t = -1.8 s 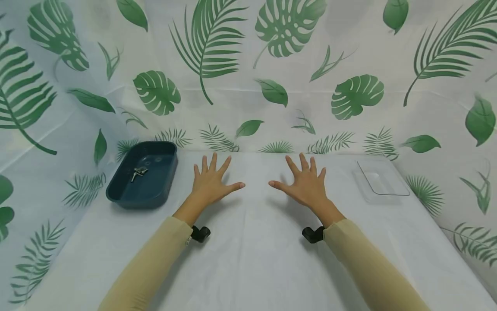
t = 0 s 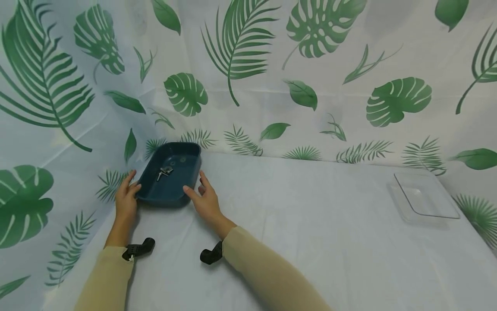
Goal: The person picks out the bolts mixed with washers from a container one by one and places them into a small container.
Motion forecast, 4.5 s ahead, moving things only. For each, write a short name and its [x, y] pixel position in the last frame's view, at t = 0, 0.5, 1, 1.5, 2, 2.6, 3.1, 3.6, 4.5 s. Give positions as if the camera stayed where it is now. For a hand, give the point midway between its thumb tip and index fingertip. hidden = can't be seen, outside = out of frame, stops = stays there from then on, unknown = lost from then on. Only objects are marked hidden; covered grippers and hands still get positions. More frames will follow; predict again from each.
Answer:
dark blue plastic tub: [169, 175] [173, 174] [183, 177] [193, 180] [200, 181] [215, 182] [227, 183] [240, 183] [272, 185]
small metal bolt: hidden hidden hidden hidden hidden hidden hidden [261, 185] [291, 187]
small metal bolt: [167, 170] [170, 171] [179, 173] [189, 175] [196, 176] [209, 178] [221, 177] [232, 178] [260, 180]
long thin metal bolt: [159, 176] [162, 176] [171, 179] [182, 181] [188, 183] [202, 183] [213, 184] [225, 184] [253, 185]
left hand: [146, 176] [153, 178] [164, 180] [175, 183] [182, 184] [197, 185] [208, 185] [222, 186] [254, 188]
right hand: [203, 178] [203, 177] [213, 181] [225, 185] [233, 186] [249, 187] [262, 188] [275, 189] [308, 192]

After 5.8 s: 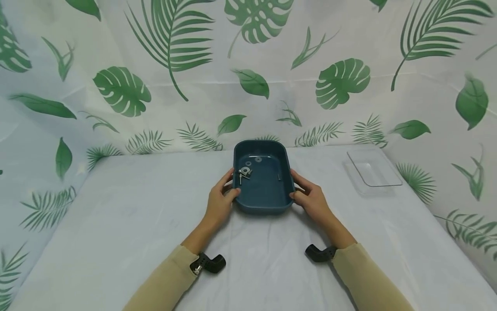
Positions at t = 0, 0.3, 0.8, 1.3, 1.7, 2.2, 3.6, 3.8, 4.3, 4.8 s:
small metal bolt: [280, 177] [281, 175] [282, 175] [282, 175] [282, 175] hidden [263, 176] stops
right hand: [298, 180] [301, 179] [305, 180] [311, 172] [295, 168] [287, 164] [271, 174] stops

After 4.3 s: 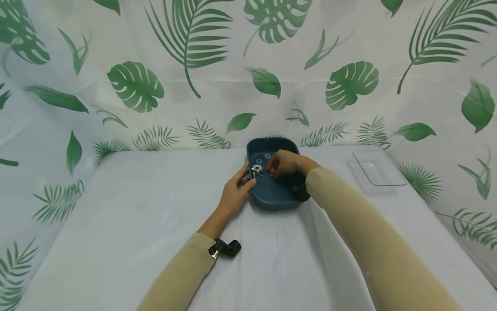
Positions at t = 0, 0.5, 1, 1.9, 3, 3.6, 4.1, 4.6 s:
small metal bolt: [271, 174] [271, 172] [270, 173] [280, 162] [369, 161] [369, 168] [366, 174] [363, 173]
right hand: [279, 174] [277, 173] [279, 174] [289, 164] [373, 160] [377, 168] [373, 176] [372, 176]

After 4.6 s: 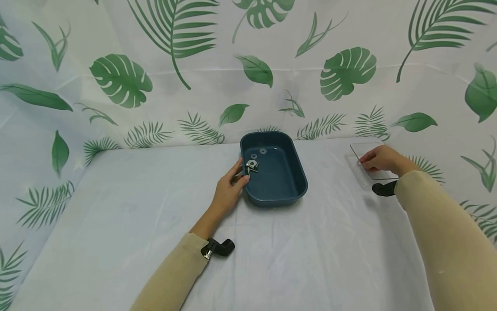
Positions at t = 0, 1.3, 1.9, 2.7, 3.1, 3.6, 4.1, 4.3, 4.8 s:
right hand: [369, 166] [347, 132] [290, 150] [264, 165] [264, 166] [263, 162] [262, 162] stops

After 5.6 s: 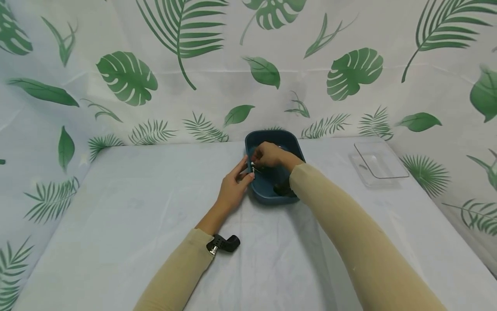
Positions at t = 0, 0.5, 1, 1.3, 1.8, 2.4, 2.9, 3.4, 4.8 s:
small metal bolt: [254, 163] [261, 158] [277, 154] [294, 151] [329, 151] [367, 152] [369, 156] [366, 164] [364, 171]
right hand: [262, 163] [269, 158] [285, 155] [302, 152] [335, 153] [373, 153] [376, 157] [372, 162] [361, 139]

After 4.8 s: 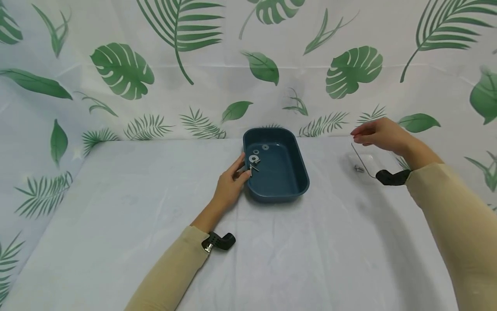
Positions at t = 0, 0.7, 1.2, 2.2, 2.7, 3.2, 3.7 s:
long thin metal bolt: [256, 168] [256, 168] [256, 168] [253, 168] [253, 166] [256, 165] [278, 159]
right hand: [359, 139] [296, 150] [273, 159] [262, 163] [262, 165] [266, 165] [287, 159]

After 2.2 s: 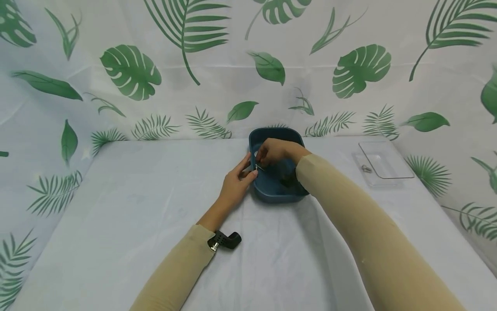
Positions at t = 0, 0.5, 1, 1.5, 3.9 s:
long thin metal bolt: [259, 168] [259, 166] [261, 165] [284, 159] [369, 163]
right hand: [267, 163] [268, 165] [272, 165] [293, 159] [380, 167]

